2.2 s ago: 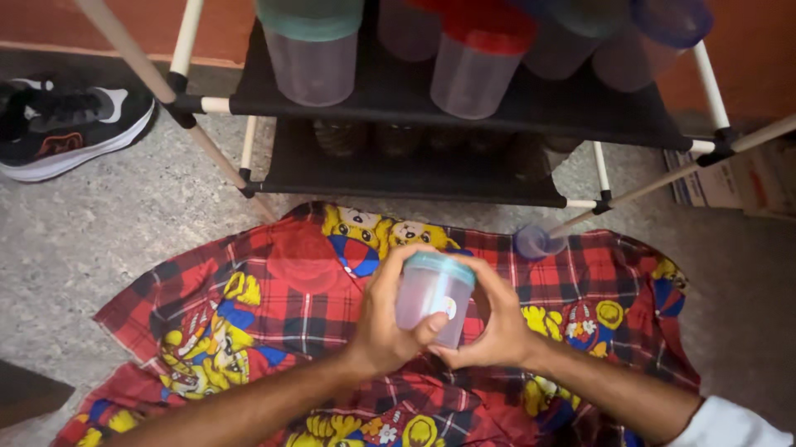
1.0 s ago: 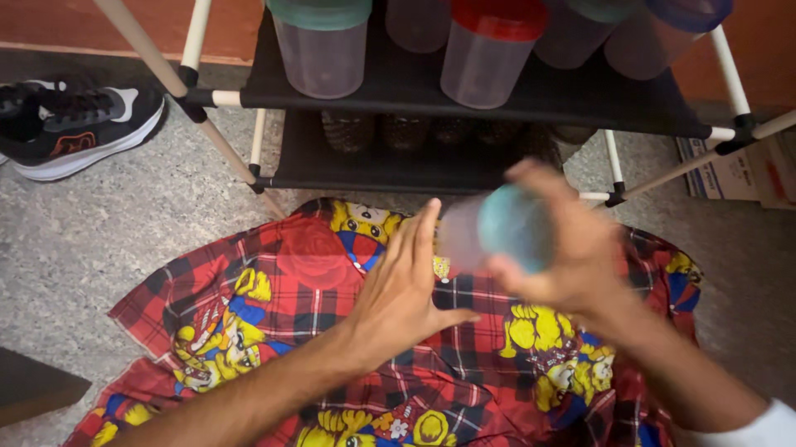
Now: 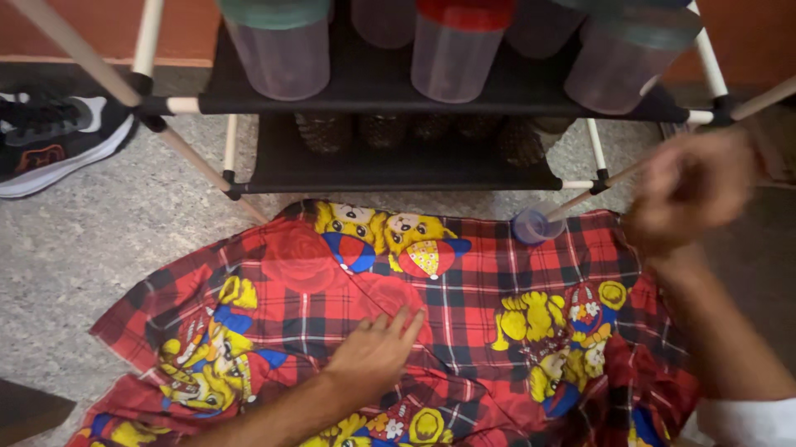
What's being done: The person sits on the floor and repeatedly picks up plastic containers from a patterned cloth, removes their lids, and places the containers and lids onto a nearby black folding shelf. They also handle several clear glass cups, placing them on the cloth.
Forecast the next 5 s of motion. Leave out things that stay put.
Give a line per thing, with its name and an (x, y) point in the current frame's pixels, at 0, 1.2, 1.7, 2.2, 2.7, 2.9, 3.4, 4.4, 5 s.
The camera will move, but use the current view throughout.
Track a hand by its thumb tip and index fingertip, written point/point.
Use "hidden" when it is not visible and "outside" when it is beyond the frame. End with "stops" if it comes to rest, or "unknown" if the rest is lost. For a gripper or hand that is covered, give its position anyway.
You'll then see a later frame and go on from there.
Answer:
small clear plastic container: (535, 225) (430, 318) (389, 314) (342, 310) (324, 313) (324, 313) (348, 309) (409, 327) (406, 322)
blue plastic lid: (530, 227) (417, 306) (402, 247) (337, 216) (326, 213) (325, 214) (373, 303) (421, 295) (414, 285)
left hand: (397, 373)/(416, 311) (421, 361)/(423, 289) (410, 348)/(393, 275) (348, 342)/(336, 281) (328, 338)/(331, 293) (327, 337)/(330, 292) (362, 340)/(361, 282) (421, 330)/(433, 300) (408, 310)/(435, 299)
right hand: (625, 158)/(636, 155) (425, 272)/(414, 296) (446, 307)/(440, 253) (425, 286)/(418, 259) (341, 244)/(318, 206) (337, 241)/(322, 198) (396, 339)/(358, 295) (426, 370)/(404, 261) (416, 358)/(410, 271)

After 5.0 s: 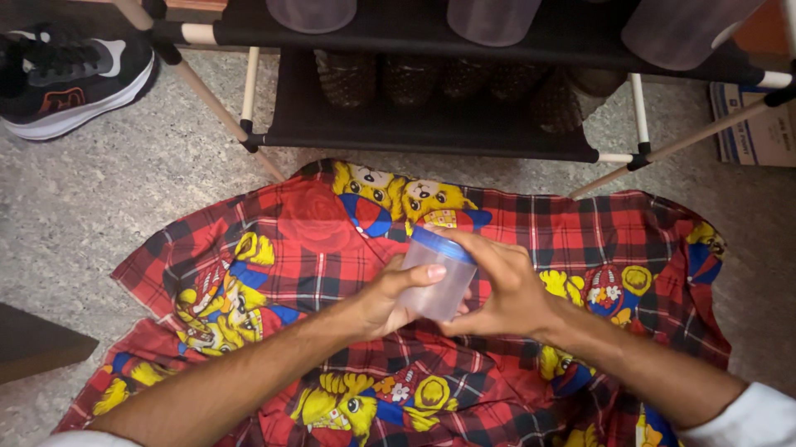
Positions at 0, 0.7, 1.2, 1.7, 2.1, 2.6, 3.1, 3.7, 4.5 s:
small clear plastic container: (435, 279) (435, 289) (431, 261) (432, 267) (440, 298) (452, 322) (526, 161) (576, 32) (576, 32)
blue plastic lid: (444, 245) (436, 256) (448, 232) (444, 236) (466, 276) (485, 307) (587, 141) outside hidden
textured glass jar: (558, 103) (558, 103) (558, 103) (558, 103) (558, 103) (558, 103) (558, 103) (558, 103) (529, 174)
left hand: (436, 270)/(462, 263) (444, 269)/(439, 243) (406, 215)/(430, 203) (438, 249)/(436, 200) (435, 315)/(464, 277) (460, 363)/(477, 328) (521, 275)/(477, 155) (452, 259)/(436, 189) (416, 311)/(414, 239)
right hand: (441, 318)/(441, 231) (439, 330)/(437, 239) (438, 317)/(455, 206) (434, 310)/(445, 221) (494, 347)/(457, 236) (485, 345)/(458, 279) (552, 188)/(618, 81) (625, 137)/(642, 121) (553, 184)/(578, 158)

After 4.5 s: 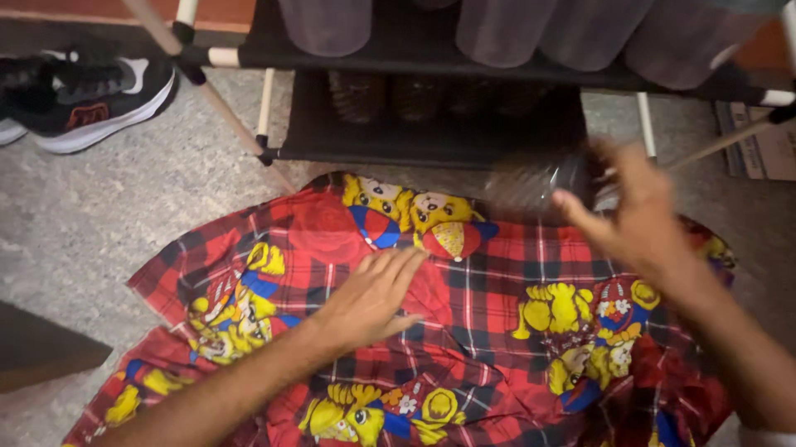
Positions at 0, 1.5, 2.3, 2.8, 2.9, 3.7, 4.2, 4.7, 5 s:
textured glass jar: (535, 186) (305, 237) stops
textured glass jar: (470, 97) (470, 97) (470, 97) (470, 97) (470, 97) (473, 97) (468, 181) (421, 322) (393, 310)
dark jar lid: (595, 178) (354, 243) hidden hidden hidden hidden hidden hidden hidden
dark jar lid: hidden hidden hidden hidden hidden hidden (506, 184) (442, 316) (452, 314)
left hand: (421, 322)/(420, 250) (326, 252)/(293, 213) (322, 260)/(294, 223) (318, 257)/(290, 220) (317, 258)/(291, 221) (317, 284)/(262, 223) (371, 321)/(337, 260) (423, 362)/(417, 308) (396, 339)/(403, 297)
right hand: (558, 197)/(583, 171) (338, 273)/(346, 229) (367, 264)/(366, 221) (420, 213)/(421, 179) (430, 197)/(432, 165) (488, 132)/(507, 87) (479, 228)/(507, 160) (434, 345)/(443, 302) (453, 345)/(432, 292)

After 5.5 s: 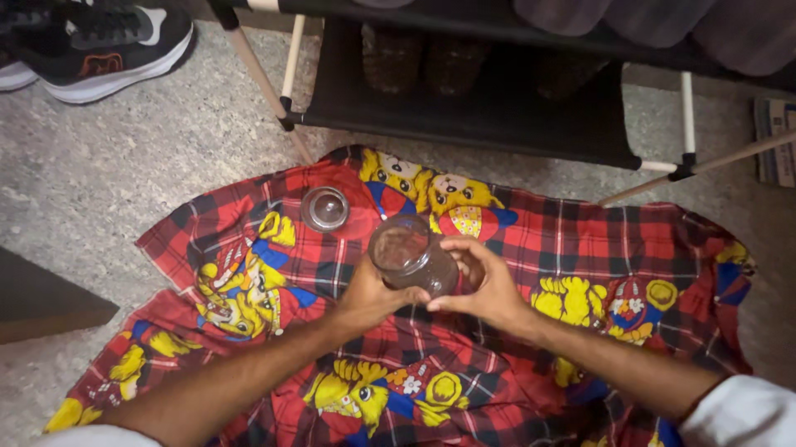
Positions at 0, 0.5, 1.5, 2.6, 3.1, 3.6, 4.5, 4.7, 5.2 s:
textured glass jar: (325, 209) (325, 209) (302, 180) (312, 178) (314, 176) (320, 174) stops
textured glass jar: (410, 257) (406, 251) (358, 203) stops
textured glass jar: (566, 75) (566, 75) (566, 75) (566, 75) (566, 75) (597, 76) (437, 298) (436, 295) (427, 287)
dark jar lid: (463, 269) (446, 265) hidden hidden hidden hidden hidden hidden hidden
dark jar lid: hidden hidden hidden hidden hidden (634, 81) (466, 295) (460, 302) (470, 286)
left hand: (429, 297)/(415, 241) (432, 296)/(403, 226) (333, 224)/(326, 204) (331, 210)/(293, 182) (334, 213)/(291, 176) (355, 268)/(343, 237) (434, 330)/(430, 274) (424, 308)/(430, 256) (424, 321)/(413, 274)
right hand: (434, 308)/(441, 247) (420, 300)/(414, 235) (356, 229)/(362, 193) (382, 232)/(388, 180) (477, 178)/(481, 158) (594, 100)/(629, 64) (476, 328)/(468, 267) (465, 282)/(449, 287) (450, 302)/(452, 249)

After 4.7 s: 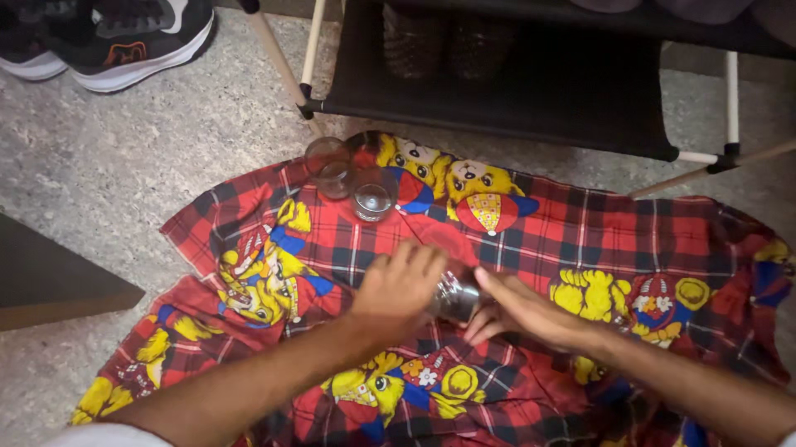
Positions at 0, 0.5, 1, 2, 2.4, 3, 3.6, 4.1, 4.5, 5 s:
textured glass jar: (445, 293) (437, 285) (410, 257) (307, 214) (319, 215) (316, 220) (318, 218) (320, 222) (327, 220) (326, 216)
textured glass jar: (479, 52) (479, 52) (479, 52) (479, 52) (479, 52) (500, 74) (479, 250) (474, 253) (473, 260) (439, 320)
dark jar lid: (470, 300) (481, 284) (448, 267) hidden hidden hidden hidden hidden hidden hidden
dark jar lid: hidden hidden hidden hidden hidden (555, 81) (522, 245) (513, 249) (513, 254) (470, 310)
left hand: (433, 305)/(441, 253) (433, 319)/(423, 271) (432, 299)/(414, 242) (339, 232)/(299, 202) (347, 233)/(308, 198) (325, 289)/(290, 266) (333, 240)/(297, 206) (336, 250)/(298, 204) (335, 247)/(310, 213) (438, 365)/(425, 289)
right hand: (475, 280)/(459, 285) (460, 300)/(463, 246) (420, 305)/(428, 242) (441, 288)/(444, 226) (482, 133)/(501, 87) (514, 121)/(570, 41) (509, 263)/(523, 226) (503, 272)/(518, 231) (500, 276)/(514, 235) (452, 308)/(467, 301)

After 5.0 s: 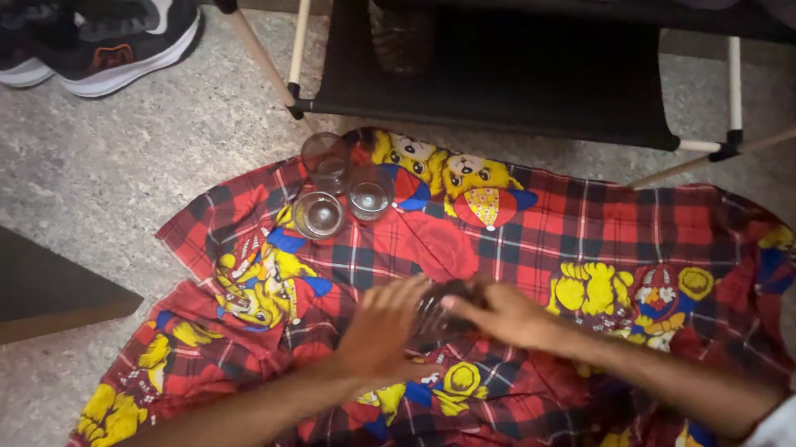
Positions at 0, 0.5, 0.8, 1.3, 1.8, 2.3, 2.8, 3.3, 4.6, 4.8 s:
textured glass jar: (433, 315) (432, 303) (373, 302) (347, 261) (347, 257) (360, 251) (352, 242) stops
textured glass jar: (402, 38) (402, 38) (402, 38) (402, 38) (402, 38) (402, 38) (402, 38) (396, 40) (431, 329) (419, 300)
dark jar lid: (465, 304) (466, 298) (446, 281) (391, 247) hidden hidden hidden hidden hidden hidden
dark jar lid: hidden hidden hidden hidden hidden hidden hidden (414, 35) (488, 312) (480, 318)
left hand: (433, 361)/(417, 285) (434, 340)/(437, 288) (400, 340)/(381, 274) (369, 281)/(320, 246) (363, 284)/(317, 249) (369, 283)/(334, 251) (347, 290)/(321, 264) (394, 327)/(390, 307) (442, 376)/(443, 310) (445, 352)/(420, 270)
right hand: (446, 303)/(462, 294) (456, 336)/(457, 285) (446, 323)/(441, 258) (385, 274)/(386, 229) (385, 263)/(384, 241) (379, 277)/(381, 236) (389, 260)/(394, 233) (404, 75)/(420, 18) (490, 353)/(472, 306) (473, 356)/(468, 282)

